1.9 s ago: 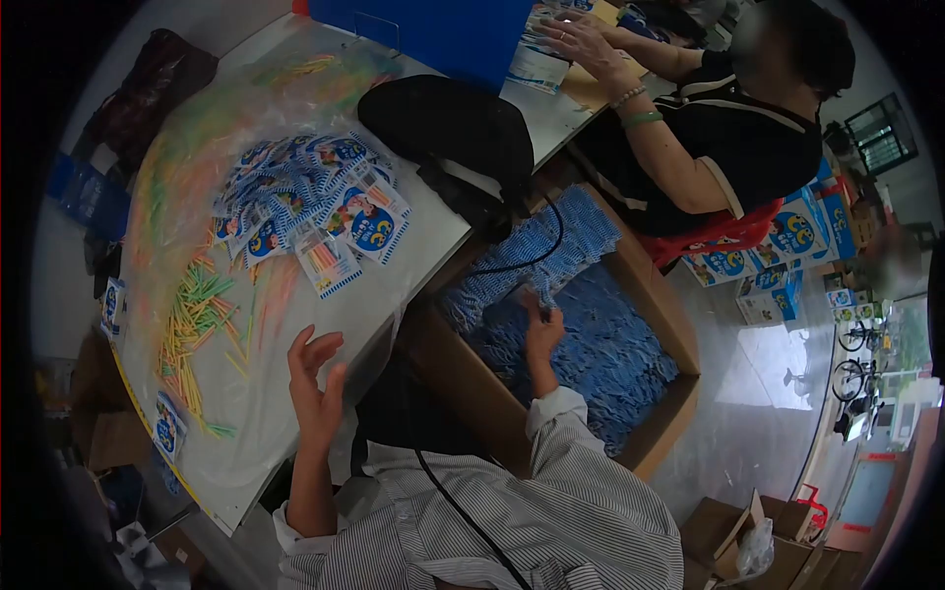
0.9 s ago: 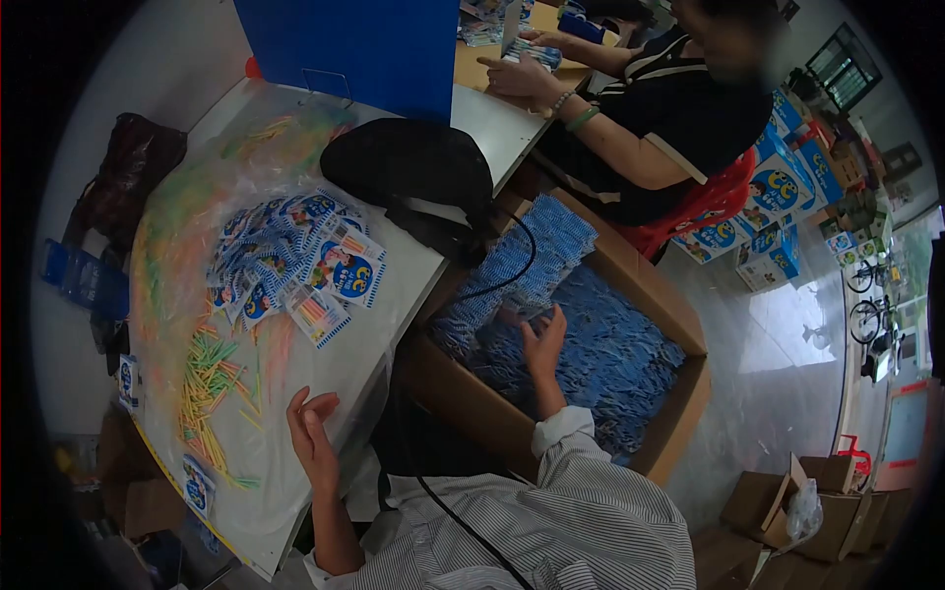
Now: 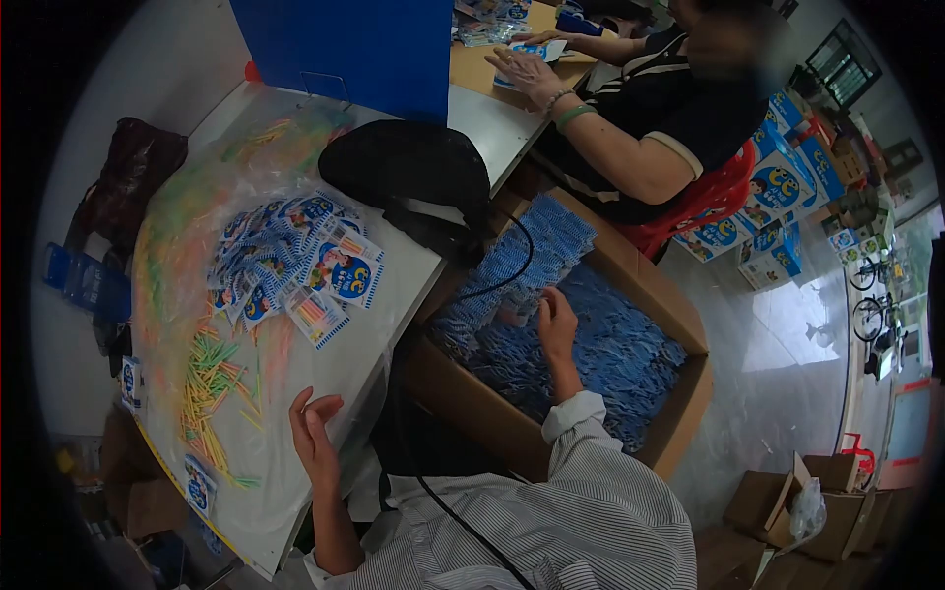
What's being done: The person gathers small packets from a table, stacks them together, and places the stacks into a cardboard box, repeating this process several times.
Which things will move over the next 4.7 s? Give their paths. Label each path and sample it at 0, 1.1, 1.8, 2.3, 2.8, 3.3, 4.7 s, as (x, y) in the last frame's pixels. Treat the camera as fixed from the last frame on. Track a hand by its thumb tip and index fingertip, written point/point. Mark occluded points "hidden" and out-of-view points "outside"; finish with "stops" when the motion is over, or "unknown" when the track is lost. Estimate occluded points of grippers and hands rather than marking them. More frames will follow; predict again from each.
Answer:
stack of blue candy packets: (524, 310) (519, 316) (495, 317) hidden hidden hidden hidden
stack of blue candy packets: (316, 314) (316, 314) (316, 314) (312, 315) (297, 329) (288, 348) (285, 367)
blue and white candy packet: (347, 271) (347, 271) (347, 271) (348, 277) (349, 275) (319, 335) hidden
right hand: (543, 300)/(550, 288) (529, 325)/(533, 326) (511, 312)/(521, 306) (343, 273)/(345, 251) (351, 281)/(364, 261) (319, 349)/(332, 339) (327, 284)/(326, 273)

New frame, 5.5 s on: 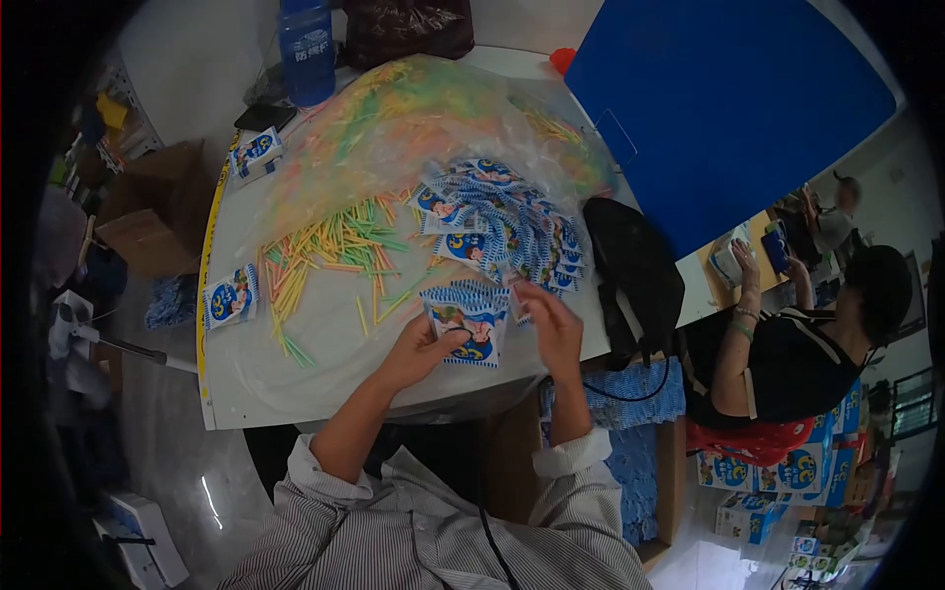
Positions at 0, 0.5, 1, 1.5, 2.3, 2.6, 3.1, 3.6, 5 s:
stack of blue candy packets: (467, 324) (460, 326) (463, 328) (455, 329) (492, 329) (494, 326) (491, 325) (499, 345) (594, 422)
left hand: (464, 340)/(471, 317) (460, 338)/(467, 318) (462, 336)/(463, 303) (461, 337)/(461, 304) (495, 363)/(470, 296) (497, 358)/(479, 304) (497, 366)/(478, 302) (492, 370)/(484, 313) (455, 386)/(462, 370)
right hand: (533, 303)/(534, 290) (588, 244)/(590, 234) (548, 223)/(554, 218) (575, 226)/(573, 224) (548, 324)/(516, 296) (552, 334)/(520, 293) (527, 340)/(516, 299) (491, 373)/(531, 307) (581, 424)/(603, 422)

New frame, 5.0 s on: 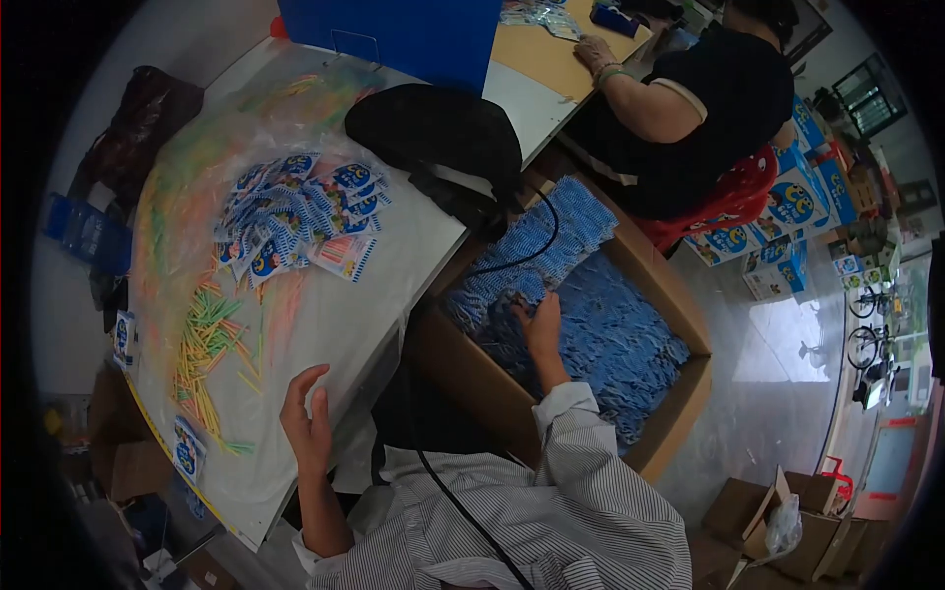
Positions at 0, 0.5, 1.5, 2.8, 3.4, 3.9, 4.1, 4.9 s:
left hand: (322, 389)/(319, 370) (342, 357)/(339, 339) (525, 290)/(524, 290) (524, 288)/(531, 285) (511, 329)/(505, 321) (519, 318)/(515, 314) (527, 317)/(522, 315) (533, 317)/(525, 322)
right hand: (516, 308)/(536, 290) (515, 312)/(542, 293) (545, 316)/(556, 296) (528, 314)/(548, 302) (529, 313)/(545, 305) (523, 311)/(543, 306) (522, 309)/(542, 305) (535, 301)/(555, 274)

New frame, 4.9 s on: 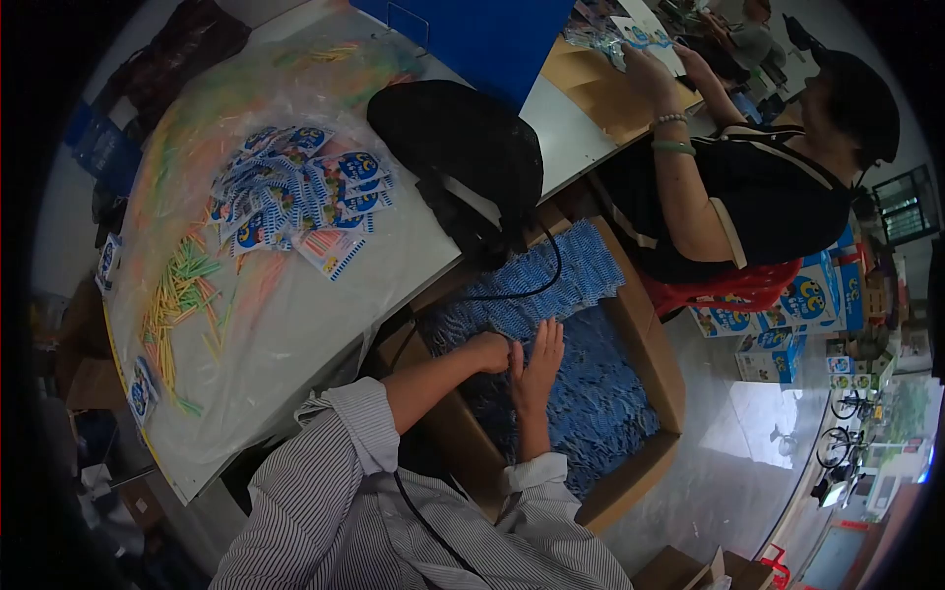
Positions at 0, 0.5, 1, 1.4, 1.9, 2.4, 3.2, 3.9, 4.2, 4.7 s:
stack of blue candy packets: hidden hidden hidden (252, 323) (245, 324) (257, 321) (274, 298) (280, 303) (280, 304) (285, 310)
left hand: (510, 358)/(501, 359) (455, 365)/(458, 362) (276, 353)/(288, 348) (246, 338)/(247, 309) (247, 342)/(251, 319) (258, 336)/(263, 318) (277, 325)/(264, 290) (302, 328)/(281, 288) (293, 326)/(280, 296) (297, 328)/(289, 308)
right hand: (515, 344)/(543, 322) (470, 319)/(481, 299) (309, 262)/(317, 252) (276, 340)/(272, 328) (318, 215)/(322, 180) (347, 178)/(353, 167) (306, 255)/(306, 246) (292, 302)/(287, 278) (297, 234)/(307, 216) (327, 170)/(335, 168)

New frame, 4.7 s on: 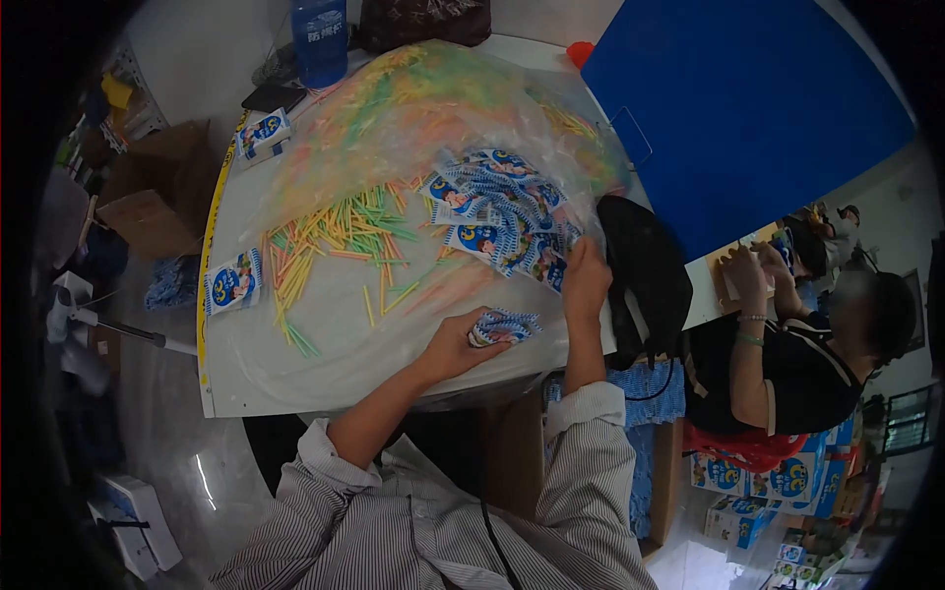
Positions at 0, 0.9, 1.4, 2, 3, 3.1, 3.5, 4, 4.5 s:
stack of blue candy packets: (502, 327) (483, 325) (524, 321) (512, 306) (624, 420) (631, 441) (592, 428) stops
left hand: (507, 348)/(505, 328) (488, 349)/(484, 300) (523, 357)/(512, 291) (520, 352)/(501, 285) (591, 438)/(635, 367) (594, 454)/(642, 389) (556, 415)/(573, 375) (583, 448)/(584, 440) (557, 439)/(555, 435)
right hand: (578, 242)/(580, 242) (562, 281)/(564, 272) (584, 323)/(554, 292) (576, 315)/(540, 279) (599, 429)/(626, 397) (609, 448)/(633, 425) (578, 430)/(600, 426) (572, 427)/(604, 424) (576, 440)/(611, 430)

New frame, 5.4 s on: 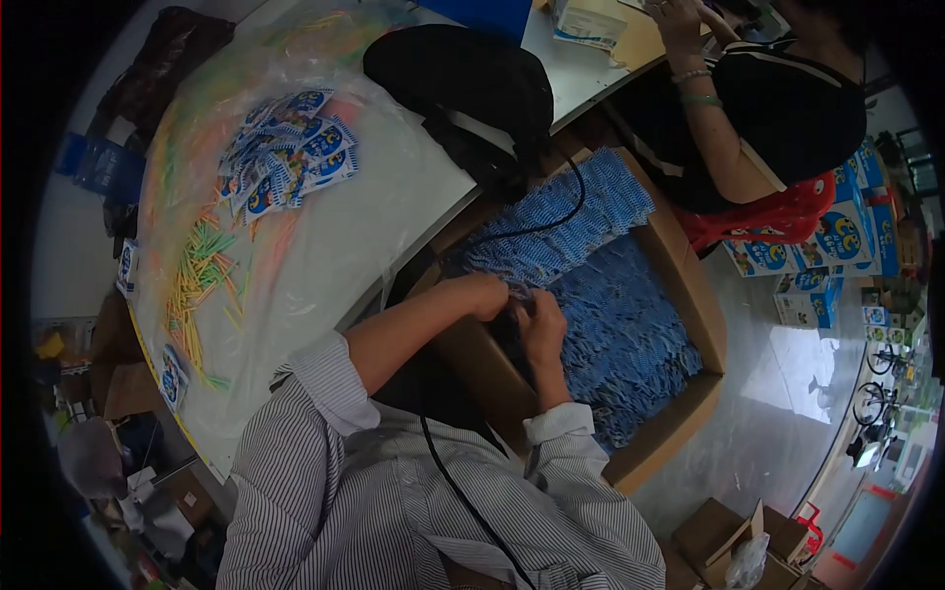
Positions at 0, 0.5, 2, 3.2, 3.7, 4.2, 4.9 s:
stack of blue candy packets: (518, 296) (517, 304) (515, 305) (492, 294) (511, 306) (497, 299) (523, 295)
left hand: (492, 312)/(492, 308) (494, 300)/(489, 303) (512, 305)/(505, 307) (467, 279)/(470, 284) (490, 288)/(492, 288) (472, 294)/(475, 287) (513, 283)/(512, 279)
right hand: (516, 307)/(531, 290) (521, 327)/(529, 317) (499, 318)/(502, 304) (509, 314)/(515, 308) (524, 317)/(529, 310) (516, 306)/(520, 302) (523, 313)/(538, 304)

